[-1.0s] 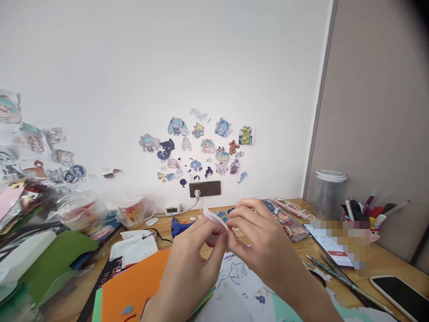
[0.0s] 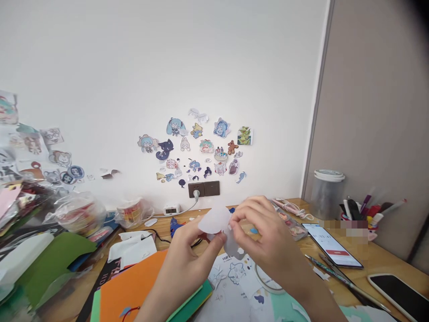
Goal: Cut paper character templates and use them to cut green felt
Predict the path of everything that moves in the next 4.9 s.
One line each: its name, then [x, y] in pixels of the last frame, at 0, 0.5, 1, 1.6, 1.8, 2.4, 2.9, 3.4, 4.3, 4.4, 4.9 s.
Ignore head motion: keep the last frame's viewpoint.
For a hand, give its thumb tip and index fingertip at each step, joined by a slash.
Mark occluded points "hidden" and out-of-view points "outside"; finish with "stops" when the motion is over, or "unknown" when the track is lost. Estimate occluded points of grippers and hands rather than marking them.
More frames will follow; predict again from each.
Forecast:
white paper character template: [221, 226] [227, 227] [224, 223] [223, 227] [222, 231] [225, 238] [229, 245] [226, 233] [227, 248] [228, 248] outside
left hand: [224, 231]/[225, 240] [226, 234]/[228, 241] [218, 221]/[218, 233] [219, 229]/[215, 248] [220, 231]/[214, 251] [222, 235]/[216, 254] [226, 237]/[218, 257] [218, 228]/[216, 245] [233, 231]/[247, 259] [237, 238]/[252, 262] outside
right hand: [237, 220]/[237, 230] [242, 206]/[235, 201] [234, 213]/[230, 195] [226, 223]/[222, 226] [228, 224]/[224, 229] [231, 227]/[226, 234] [233, 229]/[230, 236] [251, 207]/[250, 215] [229, 218]/[233, 229] [231, 218]/[234, 229] outside

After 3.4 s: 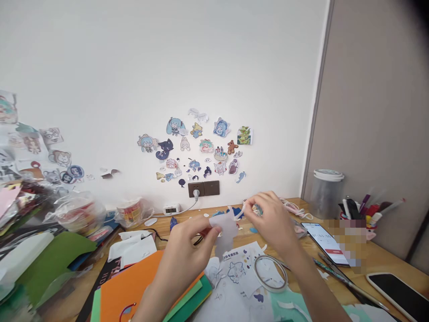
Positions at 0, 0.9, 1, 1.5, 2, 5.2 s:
white paper character template: [225, 233] [227, 247] [228, 247] outside outside outside
left hand: [217, 227]/[215, 244] [233, 231]/[247, 258] [237, 237]/[252, 261] outside outside outside
right hand: [251, 207]/[250, 214] [229, 217]/[233, 228] [230, 218]/[234, 229] outside [251, 315]/outside outside

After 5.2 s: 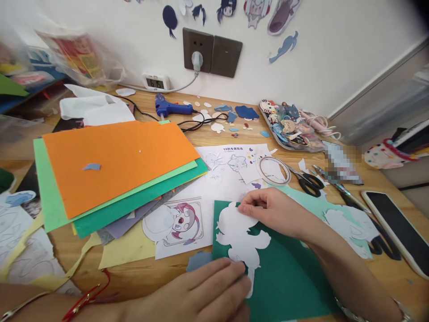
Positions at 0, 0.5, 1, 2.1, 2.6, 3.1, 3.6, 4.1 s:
white paper character template: [241, 240] [240, 240] [240, 240] [238, 237] [241, 241] [246, 250] [245, 238] [244, 240]
large black scissors: [362, 213] [362, 213] [362, 213] [362, 213] [362, 213] [362, 213] [362, 213] [356, 206]
left hand: [226, 319]/[247, 300] [227, 314]/[242, 278] [234, 291]/[238, 267] [234, 319]/[254, 282] [203, 298]/[249, 286] [227, 253]/[246, 235] [221, 242]/[243, 198] [235, 256]/[244, 209]
right hand: [240, 208]/[245, 216] [240, 210]/[243, 217] [239, 214]/[250, 213] [253, 242]/[252, 208] [258, 252]/[252, 208] [274, 259]/[262, 209] [396, 250]/[381, 253] [371, 252]/[377, 249]

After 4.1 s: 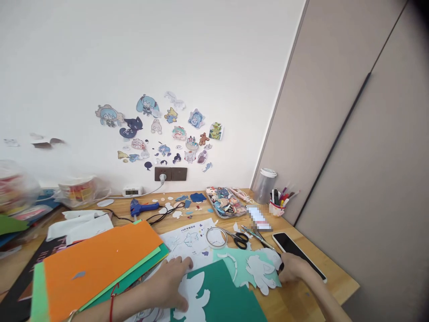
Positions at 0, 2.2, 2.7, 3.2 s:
white paper character template: [192, 299] [129, 175] [117, 175] [117, 183]
dark green felt sheet: [217, 297] [130, 151] [114, 145] [105, 139]
large black scissors: [267, 246] hidden hidden [172, 204]
left hand: [185, 314]/[192, 274] [116, 173]/[117, 171] [114, 173]/[112, 182] [114, 181]/[102, 191]

